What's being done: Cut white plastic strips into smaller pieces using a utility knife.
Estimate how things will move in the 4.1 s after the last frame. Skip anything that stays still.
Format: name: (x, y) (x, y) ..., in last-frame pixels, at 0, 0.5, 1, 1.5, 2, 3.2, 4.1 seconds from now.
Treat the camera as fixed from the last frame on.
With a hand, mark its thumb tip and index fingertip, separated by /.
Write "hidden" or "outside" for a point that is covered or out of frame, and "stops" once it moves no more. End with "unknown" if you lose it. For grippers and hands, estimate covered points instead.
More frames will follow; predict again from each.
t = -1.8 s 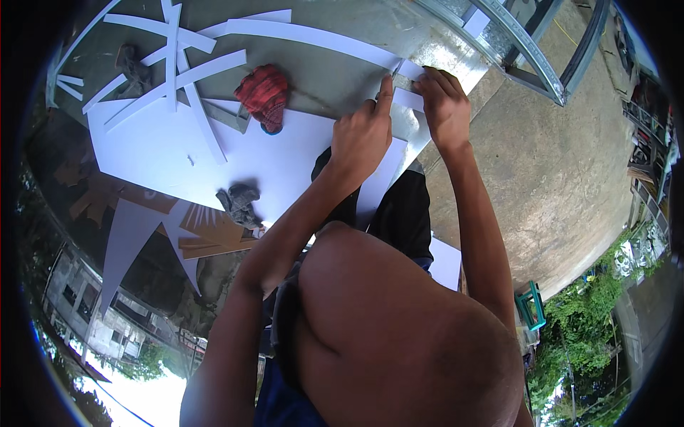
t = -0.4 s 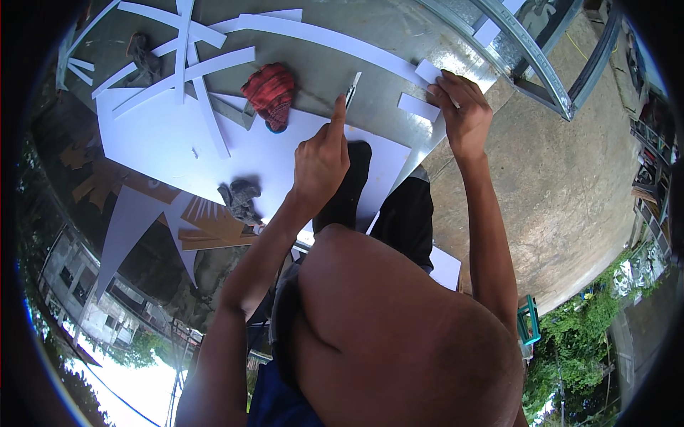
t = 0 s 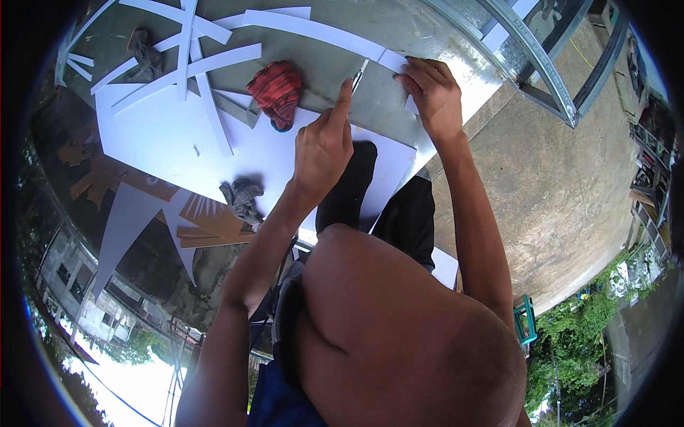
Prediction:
utility knife: (357, 79) (353, 73) (356, 69) (366, 63) (367, 66) (371, 64) (363, 98)
left hand: (340, 119)/(346, 81) (338, 112)/(343, 74) (340, 107)/(347, 70) (350, 99)/(358, 64) (353, 103)/(361, 65) (357, 108)/(367, 68) (355, 150)/(359, 102)
right hand: (402, 80)/(407, 65) (413, 83)/(417, 60) (415, 80)/(415, 60) (412, 82)/(413, 71) stops

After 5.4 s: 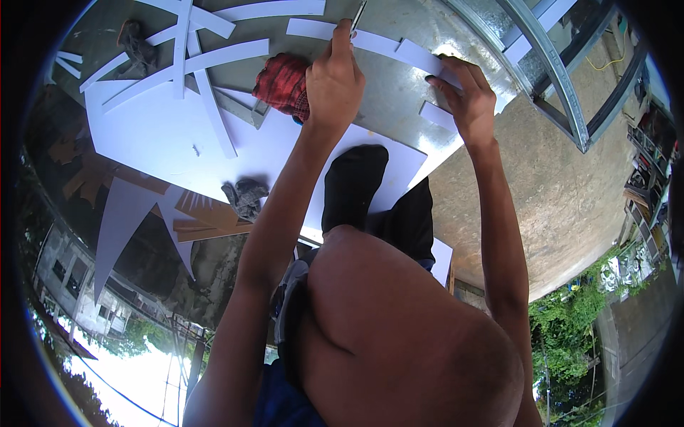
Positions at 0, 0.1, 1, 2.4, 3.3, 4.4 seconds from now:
utility knife: (356, 18) (357, 17) (377, 59) (383, 79) (332, 50) (326, 53)
short white plastic piece: (422, 58) (419, 58) (415, 60) (410, 56) (368, 45) (363, 47)
left hand: (348, 49)/(350, 23) (348, 48)/(350, 23) (357, 105)/(365, 65) (365, 138)/(376, 86) (317, 87)/(322, 50) (314, 94)/(314, 61)
right hand: (435, 79)/(443, 62) (436, 76)/(442, 60) (432, 79)/(432, 63) (421, 74)/(420, 57) (381, 62)/(383, 46) (386, 61)/(386, 46)

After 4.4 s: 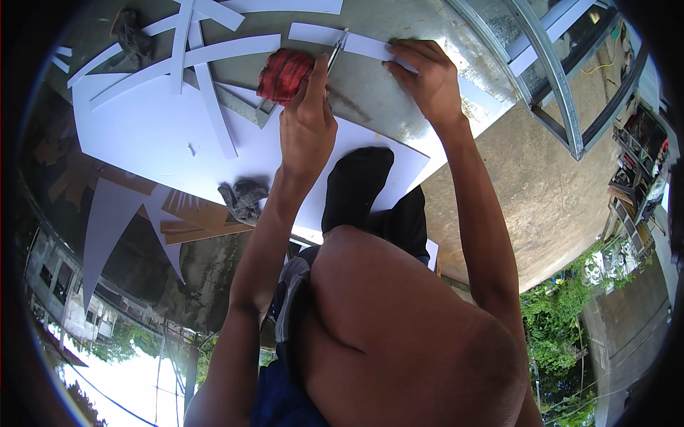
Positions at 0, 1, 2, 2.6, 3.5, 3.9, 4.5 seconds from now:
utility knife: (335, 52) (335, 54) (291, 60) (315, 59) (312, 61) (308, 61) (302, 61)
long white plastic strip: (402, 54) (401, 53) (420, 62) stops
short white plastic piece: (371, 48) (359, 43) (388, 52) (351, 44) stops
left hand: (319, 94)/(322, 60) (321, 98)/(326, 60) (286, 107)/(284, 64) (304, 111)/(306, 68) (303, 104)/(302, 67) (301, 107)/(298, 66) (295, 111)/(291, 69)
right hand: (393, 64)/(394, 49) (364, 58)/(363, 39) (392, 64)/(392, 48) (357, 58)/(355, 41) (370, 61)/(369, 42) (368, 63)/(361, 45) (367, 62)/(366, 35)

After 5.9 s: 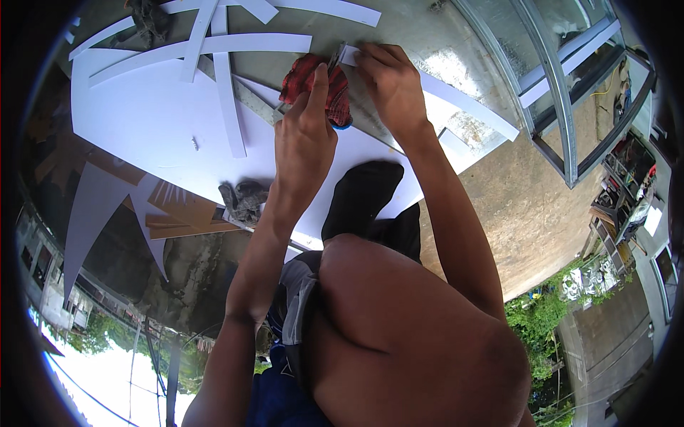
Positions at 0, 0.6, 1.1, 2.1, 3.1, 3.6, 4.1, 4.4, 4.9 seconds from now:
utility knife: (333, 62) (335, 64) (338, 71) (324, 69) (323, 68) (327, 67) (321, 75) (316, 90) (313, 39)
short white plastic piece: (354, 56) (353, 56) (353, 55) (408, 25) stops
left hand: (315, 114)/(321, 66) (318, 119)/(324, 68) (326, 126)/(328, 72) (307, 122)/(314, 74) (304, 121)/(314, 68) (309, 124)/(317, 71) (308, 136)/(315, 80) (301, 148)/(309, 92) (328, 65)/(318, 68)
right hand: (365, 71)/(358, 55) (371, 75)/(357, 55) (371, 74)/(356, 55) (342, 69)/(345, 46) (342, 73)/(349, 50) (342, 69)/(345, 52) (344, 66)/(345, 48) (349, 57)/(354, 39) (348, 76)/(360, 54)

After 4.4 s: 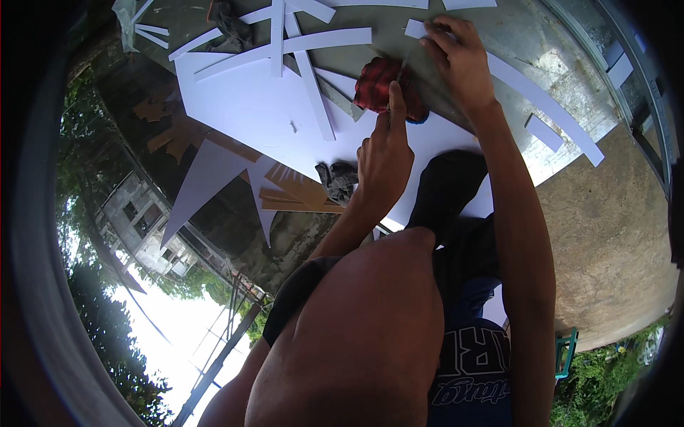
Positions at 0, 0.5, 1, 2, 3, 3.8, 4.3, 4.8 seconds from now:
utility knife: (399, 79) (378, 31) (367, 24) (452, 54) (455, 53) (454, 49) (456, 51) (453, 59)
tiny white plastic offcut: hidden hidden (401, 40) (358, 53) stops
left hand: (391, 136)/(389, 82) (399, 54)/(392, 58) (390, 45)/(386, 47) (427, 110)/(447, 58) (427, 113)/(451, 54) (427, 112)/(451, 53) (431, 113)/(451, 56) (438, 121)/(448, 65)
right hand: (426, 45)/(425, 26) (423, 64)/(426, 39) (423, 64)/(430, 32) (486, 71)/(490, 49) (488, 71)/(490, 50) (486, 71)/(483, 46) (483, 67)/(485, 45) (482, 66)/(484, 44)

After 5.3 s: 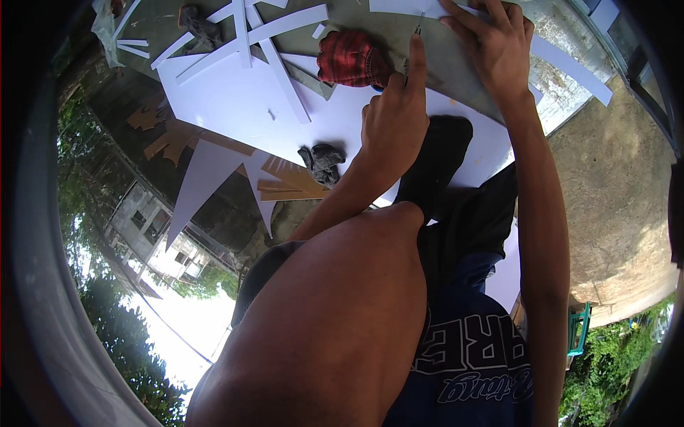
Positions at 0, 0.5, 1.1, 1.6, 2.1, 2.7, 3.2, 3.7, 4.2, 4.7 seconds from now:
utility knife: (418, 32) (385, 7) outside (376, 8) outside (458, 11) (460, 8) (463, 3) (467, 5) (465, 11)
long white plastic strip: (502, 31) (503, 34) (496, 33) (517, 55) (521, 27) (522, 29) (517, 27) stops
short white plastic piece: hidden hidden hidden (394, 27) outside stops
left hand: (410, 100)/(413, 40) (387, 34)/(371, 6) outside/(402, 0) (388, 21)/(366, 27) (355, 3)/outside (433, 73)/(448, 14) (438, 74)/(452, 11) (436, 64)/(454, 7) (444, 74)/(459, 12) (449, 78)/(455, 19)
right hand: (456, 23)/(452, 3) (457, 25)/(461, 2) (426, 40)/(440, 6) (438, 33)/(451, 11) (485, 30)/outside (489, 30)/(501, 4) (482, 20)/(491, 1) (489, 26)/(497, 4) stops

